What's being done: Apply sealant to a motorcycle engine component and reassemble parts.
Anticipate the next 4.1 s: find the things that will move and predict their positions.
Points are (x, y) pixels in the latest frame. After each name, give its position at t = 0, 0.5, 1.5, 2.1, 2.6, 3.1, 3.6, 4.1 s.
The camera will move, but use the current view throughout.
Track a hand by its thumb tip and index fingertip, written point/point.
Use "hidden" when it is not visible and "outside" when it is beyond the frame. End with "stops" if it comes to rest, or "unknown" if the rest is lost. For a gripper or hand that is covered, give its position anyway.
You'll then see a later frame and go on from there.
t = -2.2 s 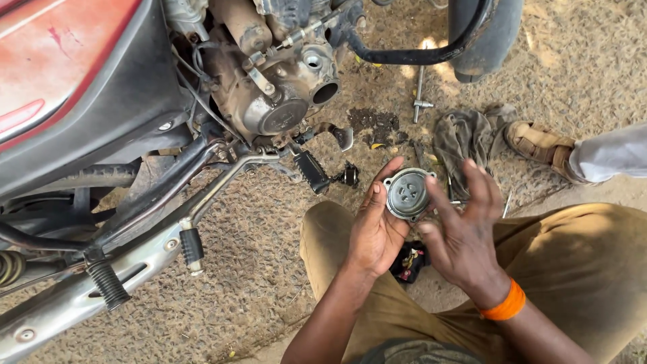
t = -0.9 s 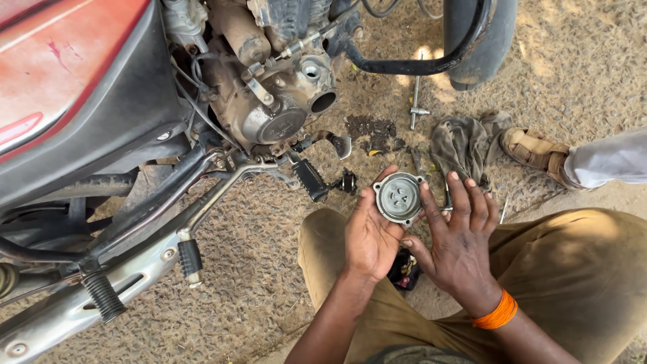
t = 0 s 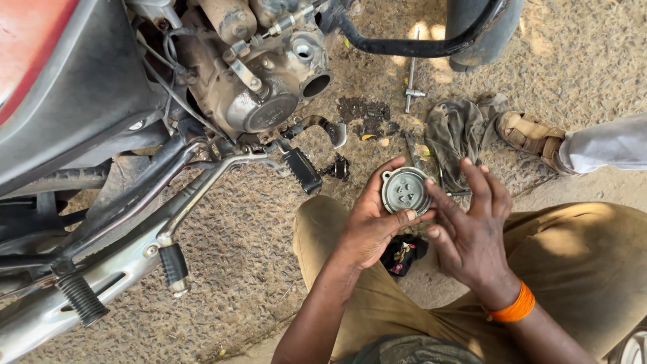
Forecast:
round metal oil filter cover: (406, 192) (407, 204) (405, 204) (388, 194) stops
left hand: (415, 211)/(403, 160) (417, 226)/(413, 175) (372, 184)/(407, 173) (355, 180)/(380, 163) (357, 181)/(378, 163) (353, 179)/(376, 162) (351, 183)/(371, 163) (349, 185)/(370, 164)
right hand: (426, 228)/(429, 187) (415, 227)/(420, 192) (439, 220)/(443, 179) (392, 254)/(395, 215) (395, 251)/(403, 217) (385, 245)/(383, 216) (402, 246)/(402, 227) (381, 251)/(381, 219)

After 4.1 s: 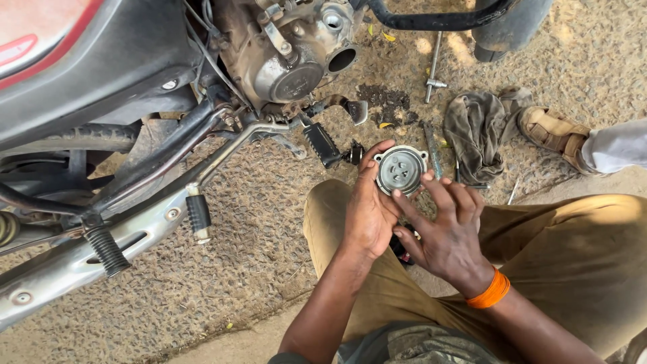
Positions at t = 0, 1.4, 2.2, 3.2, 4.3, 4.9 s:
round metal oil filter cover: (400, 172) (386, 227) (398, 204) (361, 188) (353, 195) (355, 196)
yellow oil filter with metal ends: hidden outside (388, 107) (366, 210) (357, 221) (357, 222)
black cloth with pink print: (403, 249) (403, 249) (403, 249) (403, 249) (351, 61) (354, 83)
small sealant tube: hidden hidden hidden (382, 200) (375, 210) (375, 213)
left hand: (368, 162)/(389, 143) (372, 213)/(384, 205) (382, 194)/(393, 188) (362, 191)/(353, 174) (356, 202)/(346, 179) (358, 204)/(349, 181)
right hand: (395, 230)/(397, 198) outside (401, 97)/(389, 96) (404, 195)/(402, 182) (344, 91)/(347, 63) (335, 99)/(339, 62)

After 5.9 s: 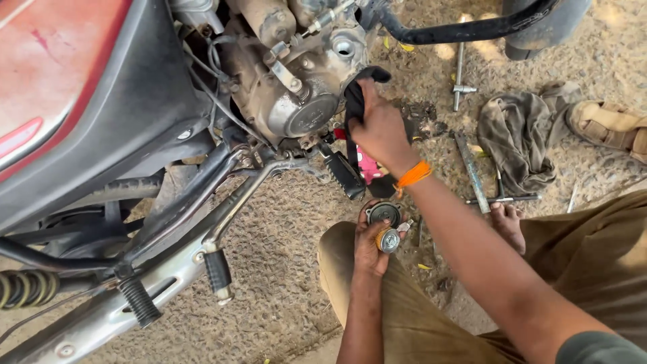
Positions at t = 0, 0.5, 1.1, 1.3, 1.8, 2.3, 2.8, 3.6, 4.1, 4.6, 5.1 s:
round metal oil filter cover: (383, 214) (384, 211) (383, 220) (384, 218) (383, 219) (378, 222) (383, 225) (389, 225) (390, 222) (383, 232) (372, 230)
yellow oil filter with metal ends: (387, 240) (390, 236) (388, 245) (388, 243) (388, 244) (383, 248) (388, 252) (392, 251) (393, 249) (387, 258) (378, 256)
black cloth with pink print: (366, 131) (344, 129) (379, 123) (354, 123) (372, 128) (397, 104) (355, 118) (355, 118) (345, 124) (352, 108) (393, 111)
small sealant tube: (404, 226) (404, 227) (403, 227) (403, 227) (405, 229) (400, 232) (402, 234) (408, 232) (403, 236) (399, 240) (398, 231)
left hand: (387, 221)/(378, 200) (388, 221)/(380, 201) (386, 226)/(378, 206) (388, 224)/(379, 203) (387, 227)/(380, 205) (382, 230)/(374, 207) (388, 232)/(380, 209) (392, 233)/(384, 209) (393, 230)/(386, 208) (385, 238)/(377, 215) (377, 236)/(368, 214)
right hand: (354, 116)/(358, 79) (338, 127)/(344, 92) (341, 121)/(355, 80) (355, 101)/(370, 69) (368, 117)/(361, 81) (357, 107)/(367, 94) (359, 107)/(360, 72) (345, 106)/(362, 68) (353, 108)/(348, 80) (358, 117)/(370, 73) (411, 83)/(423, 72)

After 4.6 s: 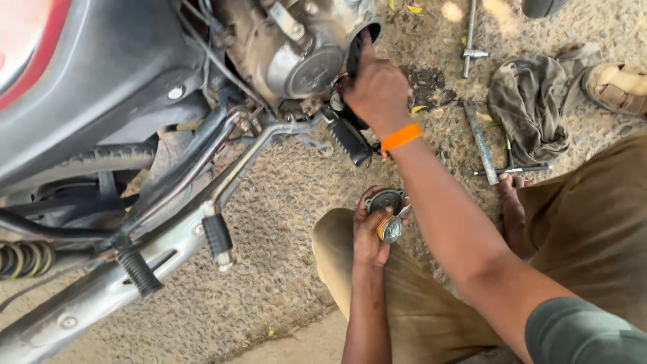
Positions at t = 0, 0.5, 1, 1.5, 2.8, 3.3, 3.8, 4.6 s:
black cloth with pink print: (354, 66) (399, 65) (340, 67) (355, 75) (359, 87) (354, 81) (349, 69) (367, 62)
right hand: (360, 80)/(373, 31) (419, 36)/(432, 25) (355, 77)/(354, 45) (359, 79)/(359, 50) (357, 103)/(353, 98) (352, 78)/(338, 69) (360, 73)/(359, 42) (366, 27)/(387, 30)

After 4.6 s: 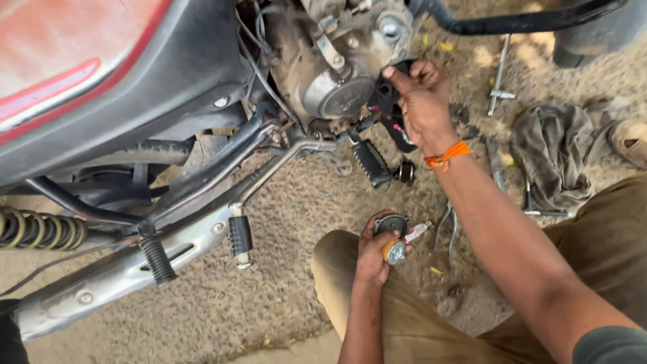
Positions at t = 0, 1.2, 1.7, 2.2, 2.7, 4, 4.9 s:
round metal oil filter cover: (391, 225) (395, 228) (401, 233) (403, 212) (412, 211) (425, 227) (431, 233)
yellow oil filter with metal ends: (393, 252) (398, 254) (405, 261) (406, 235) (418, 235) (425, 252) (429, 259)
black cloth with pink print: (391, 104) (463, 197) stops
hacksaw blade: hidden (475, 177) (539, 165) (485, 81) (466, 100) (420, 106) (437, 120)
small sealant tube: (417, 233) (412, 239) hidden hidden hidden hidden (393, 245)
left hand: (395, 235)/(390, 214) (398, 236)/(393, 212) (408, 241)/(403, 216) (410, 217)/(410, 200) (421, 216)/(417, 200) (434, 241)/(435, 224) (440, 243)/(439, 227)
right hand: (393, 74)/(412, 78) (484, 200)/(491, 197) (512, 152)/(509, 156) (409, 78)/(424, 70) (392, 88)/(399, 84) (382, 99)/(385, 96) (368, 109)/(370, 101)

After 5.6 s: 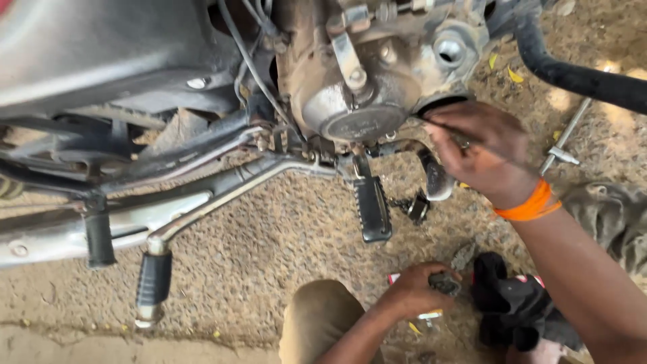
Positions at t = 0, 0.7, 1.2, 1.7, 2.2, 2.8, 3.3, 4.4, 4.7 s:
hacksaw blade: (505, 160) (531, 150) (535, 159) (525, 152) (515, 145) (527, 134) (503, 148) (508, 106) (494, 151)
right hand: (442, 119)/(449, 114) (443, 116)/(454, 108) (449, 120)/(466, 115) (448, 125)/(465, 133) (452, 114)/(466, 106) (469, 101)/(480, 95) (442, 118)/(451, 109) (478, 105)/(494, 105) (438, 113)/(447, 111)

